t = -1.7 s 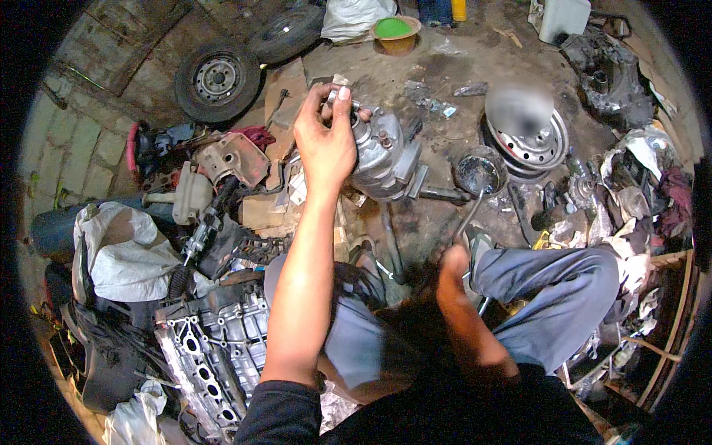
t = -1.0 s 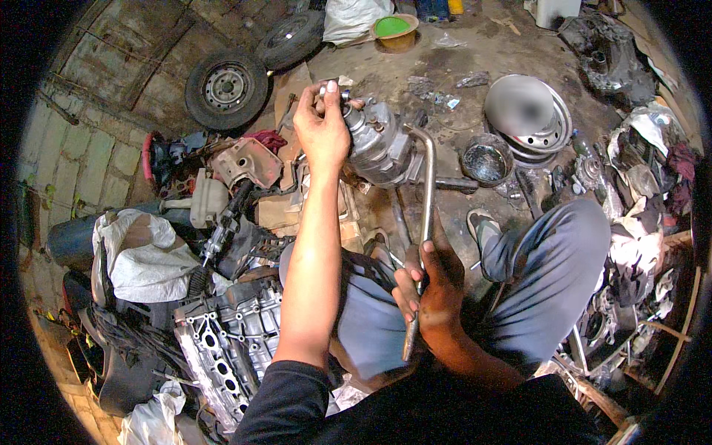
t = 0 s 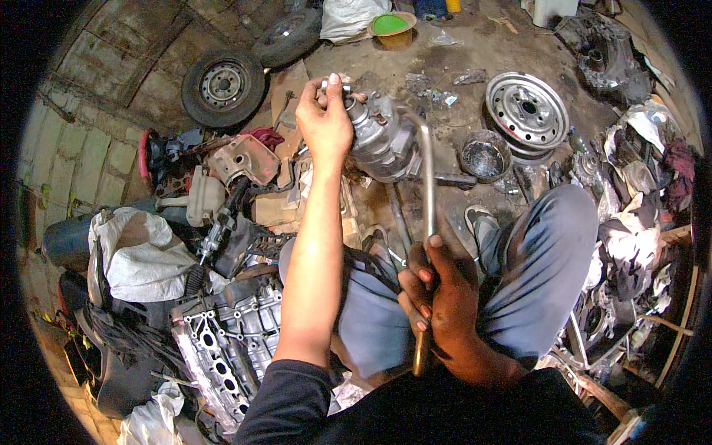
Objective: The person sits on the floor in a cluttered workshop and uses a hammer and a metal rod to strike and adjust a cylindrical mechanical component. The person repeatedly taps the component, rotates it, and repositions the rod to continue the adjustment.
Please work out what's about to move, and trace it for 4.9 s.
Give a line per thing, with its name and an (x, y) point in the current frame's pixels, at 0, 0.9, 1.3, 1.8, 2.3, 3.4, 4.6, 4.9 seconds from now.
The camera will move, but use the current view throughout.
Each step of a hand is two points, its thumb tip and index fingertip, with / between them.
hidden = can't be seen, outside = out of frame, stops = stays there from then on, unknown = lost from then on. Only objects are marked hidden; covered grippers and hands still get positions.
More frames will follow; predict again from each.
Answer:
L-shaped metal wrench handle: (429, 220) (438, 224) (422, 222) (447, 219) (423, 224) (460, 235) (437, 242) (438, 243)
small chrome socket: (336, 86) (338, 85) (337, 87) (334, 87) (334, 87) (333, 87) (331, 107) (324, 105)
left hand: (337, 76)/(337, 82) (340, 74)/(338, 83) (337, 76)/(338, 84) (336, 74)/(334, 84) (330, 75)/(331, 84) (335, 82)/(341, 72) (370, 129)/(370, 112) (374, 128)/(373, 118)
right hand: (437, 238)/(420, 227) (442, 237)/(426, 217) (441, 235)/(417, 265) (444, 234)/(431, 215) (423, 253)/(410, 264) (451, 234)/(462, 228) (441, 247)/(444, 244) (437, 246)/(439, 243)

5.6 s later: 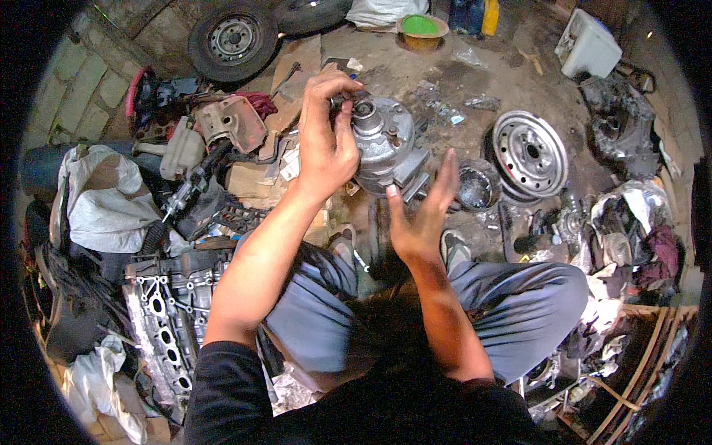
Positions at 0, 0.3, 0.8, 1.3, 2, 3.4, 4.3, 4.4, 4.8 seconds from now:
L-shaped metal wrench handle: hidden hidden hidden hidden hidden hidden (408, 261) (408, 262) (425, 260)
small chrome socket: hidden hidden hidden hidden (401, 118) (394, 115) (401, 113) (402, 112) (406, 103)
cylindrical gray metal compressor: (384, 142) (392, 148) (403, 163) (399, 160) (392, 161) (394, 159) (390, 153) (387, 151) (385, 161)
left hand: (345, 105)/(351, 86) (393, 109)/(393, 94) (419, 120)/(422, 108) (400, 125)/(424, 110) (396, 132)/(403, 108) (411, 125)/(417, 99) (412, 130)/(413, 100) (412, 131)/(414, 99) (409, 122)/(410, 102)
right hand: (393, 190)/(444, 150) (383, 192)/(445, 154) (382, 191)/(443, 155) (380, 191)/(445, 156) (380, 192)/(442, 157) (379, 190)/(439, 154) (404, 261)/(410, 266) (404, 262)/(411, 266) (426, 248)/(425, 255)

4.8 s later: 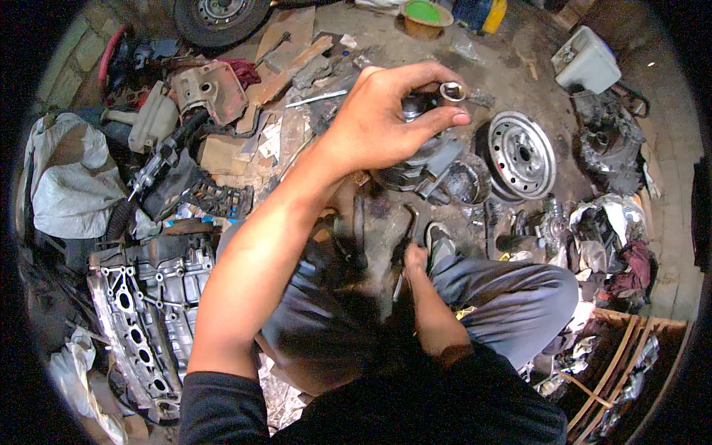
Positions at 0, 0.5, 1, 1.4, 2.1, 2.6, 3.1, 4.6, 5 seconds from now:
L-shaped metal wrench handle: (407, 250) (558, 154) (567, 103) (571, 107) (543, 78) (433, 18) (385, 19) (549, 130) (452, 22)
small chrome socket: (451, 93) (453, 93) (453, 94) (455, 98) (453, 104) (452, 98) (450, 102) (467, 118) (448, 96)
cylindrical gray metal compressor: (416, 154) (414, 161) (413, 162) (412, 166) (411, 168) (415, 158) (411, 158) (411, 150) (410, 140)
left hand: (451, 115)/(455, 93) (459, 116)/(449, 90) (466, 118)/(444, 84) (466, 124)/(445, 88) (466, 125)/(448, 97) (462, 120)/(444, 98) (457, 124)/(443, 102) (442, 126)/(451, 110) (438, 109)/(439, 97)
right hand: (409, 238)/(407, 245) (559, 181)/(567, 159) (587, 136)/(579, 98) (587, 140)/(581, 102) (562, 98)/(547, 71) (428, 24)/(414, 6) (404, 43)/(409, 27) (550, 162)/(537, 138) (467, 31)/(469, 15)

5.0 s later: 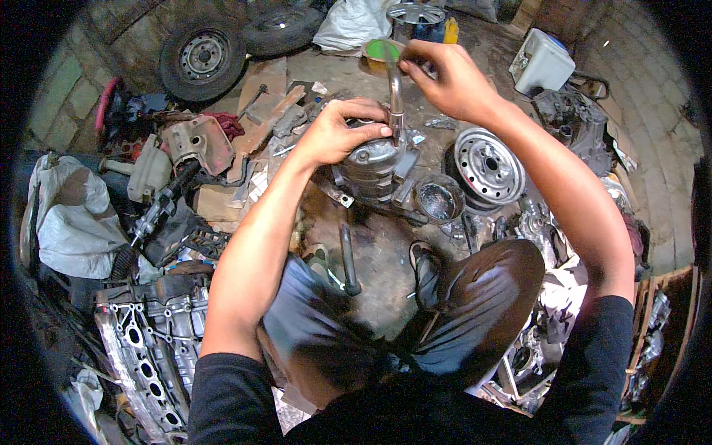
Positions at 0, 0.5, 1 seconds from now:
L-shaped metal wrench handle: (392, 65) (342, 210) (437, 70)
left hand: (390, 136)/(391, 127) (382, 148)/(387, 129) (394, 136)/(398, 129)
right hand: (403, 70)/(404, 55) (370, 153)/(372, 146) (453, 111)/(435, 89)

